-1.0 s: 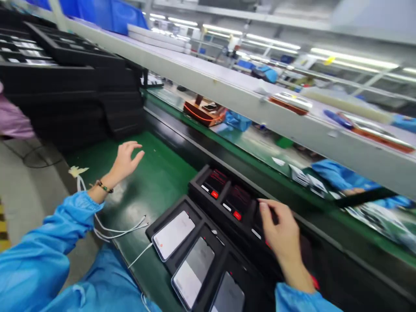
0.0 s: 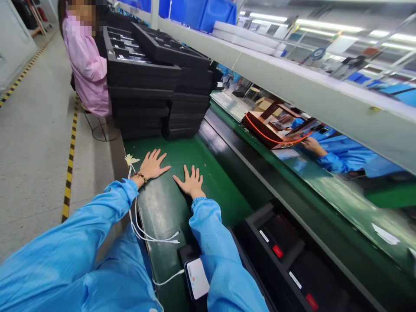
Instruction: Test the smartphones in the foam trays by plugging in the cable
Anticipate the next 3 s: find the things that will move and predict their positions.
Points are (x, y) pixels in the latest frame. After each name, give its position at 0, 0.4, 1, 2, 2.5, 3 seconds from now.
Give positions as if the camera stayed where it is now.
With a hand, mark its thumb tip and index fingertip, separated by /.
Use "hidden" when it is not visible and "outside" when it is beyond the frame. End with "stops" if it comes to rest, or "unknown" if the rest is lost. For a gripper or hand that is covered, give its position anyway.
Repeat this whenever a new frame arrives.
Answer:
left hand: (170, 166)/(165, 154) (168, 165)/(165, 153) (175, 163)/(167, 150) (215, 268)/(234, 253) (212, 289)/(232, 256) (220, 273)/(231, 252)
right hand: (174, 175)/(185, 166) (174, 182)/(184, 171) outside outside outside outside

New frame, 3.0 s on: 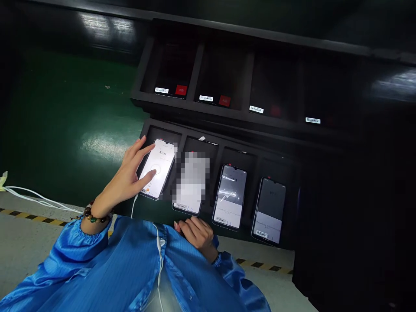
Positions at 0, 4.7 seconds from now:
left hand: (156, 172)/(155, 146) outside

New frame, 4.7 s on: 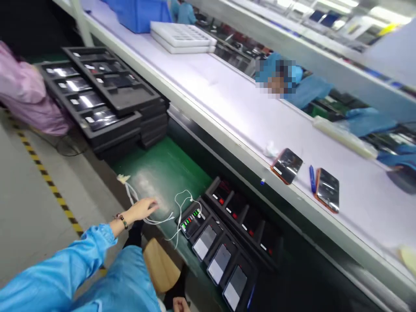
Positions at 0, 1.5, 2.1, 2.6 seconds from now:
left hand: (158, 208)/(157, 207) (31, 175)/(32, 185) (35, 73)/(39, 75) unknown

